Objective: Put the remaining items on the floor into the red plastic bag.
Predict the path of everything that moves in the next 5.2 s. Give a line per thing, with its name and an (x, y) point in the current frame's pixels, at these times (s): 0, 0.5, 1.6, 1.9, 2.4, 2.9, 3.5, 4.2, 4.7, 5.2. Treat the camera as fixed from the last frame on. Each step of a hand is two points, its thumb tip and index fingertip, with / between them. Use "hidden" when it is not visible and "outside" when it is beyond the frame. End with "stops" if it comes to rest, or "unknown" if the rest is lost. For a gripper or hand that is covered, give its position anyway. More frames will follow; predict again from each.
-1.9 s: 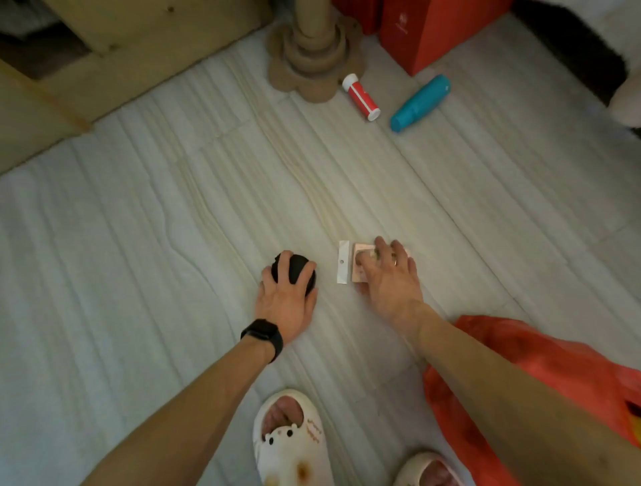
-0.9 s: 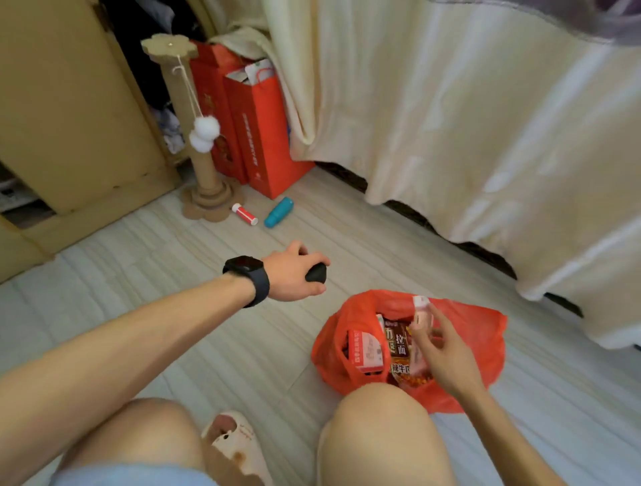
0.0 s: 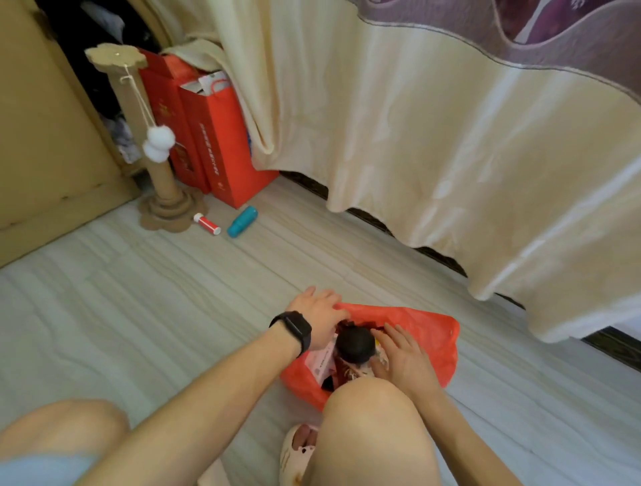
teal bottle: (242, 221) (242, 221) (237, 219) (238, 240) (234, 294) (234, 293) (234, 293) (217, 315) (347, 293) (392, 362)
red tube with white cap: (207, 223) (207, 223) (207, 223) (207, 223) (207, 223) (204, 223) (160, 245) (185, 340) (220, 286) (349, 354)
left hand: (332, 328)/(348, 310) (178, 291)/(180, 273) (203, 312)/(189, 294) (202, 311)/(189, 293) (202, 282)/(201, 261) (201, 231)/(211, 223) (165, 258)/(156, 241) (183, 345)/(182, 327) (220, 296)/(223, 282) (351, 368)/(354, 341)
right hand: (374, 356)/(373, 330) (280, 287)/(277, 263) (243, 239)/(227, 216) (235, 246)/(237, 233) (229, 299)/(231, 273) (230, 295)/(234, 271) (229, 295)/(234, 272) (218, 327)/(217, 301) (339, 268)/(336, 281) (385, 342)/(385, 346)

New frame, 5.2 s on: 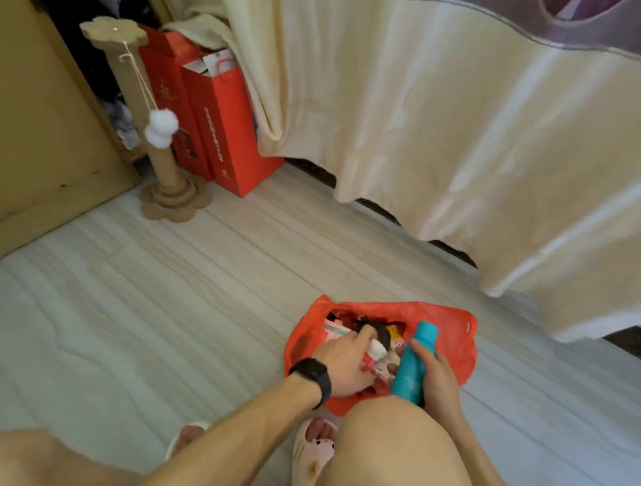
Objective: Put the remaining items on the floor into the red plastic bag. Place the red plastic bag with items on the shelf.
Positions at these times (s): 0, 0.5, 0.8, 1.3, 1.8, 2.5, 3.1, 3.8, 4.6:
teal bottle: (415, 364) (396, 357) (362, 356) (364, 374) stops
red tube with white cap: (371, 356) (347, 389) hidden hidden hidden hidden hidden hidden hidden
red plastic bag: (381, 346) (381, 346) (386, 348) (383, 341) (367, 339) (265, 304) (259, 321) (266, 330) hidden
left hand: (372, 369)/(374, 341) (306, 338)/(334, 303) (300, 332)/(293, 340) (322, 296)/(324, 302) (338, 292)/(335, 305) (192, 271)/(193, 279) (234, 270)/(231, 266) (236, 308)/(246, 299) unknown
right hand: (408, 343)/(407, 347) (379, 350)/(393, 343) (344, 363)/(363, 342) (393, 342)/(405, 324) (431, 307)/(435, 324) (326, 250)/(312, 256) (280, 265)/(269, 257) (265, 277)/(258, 277) unknown

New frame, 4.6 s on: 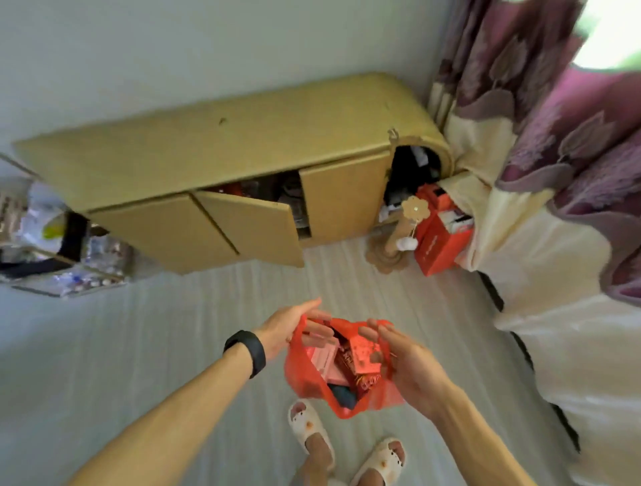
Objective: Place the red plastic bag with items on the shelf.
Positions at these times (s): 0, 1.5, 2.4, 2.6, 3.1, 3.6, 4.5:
red plastic bag: (344, 368) outside outside outside outside outside outside
left hand: (322, 300)/(332, 323) outside outside outside outside outside outside
right hand: (375, 328)/(364, 324) outside outside outside outside outside outside

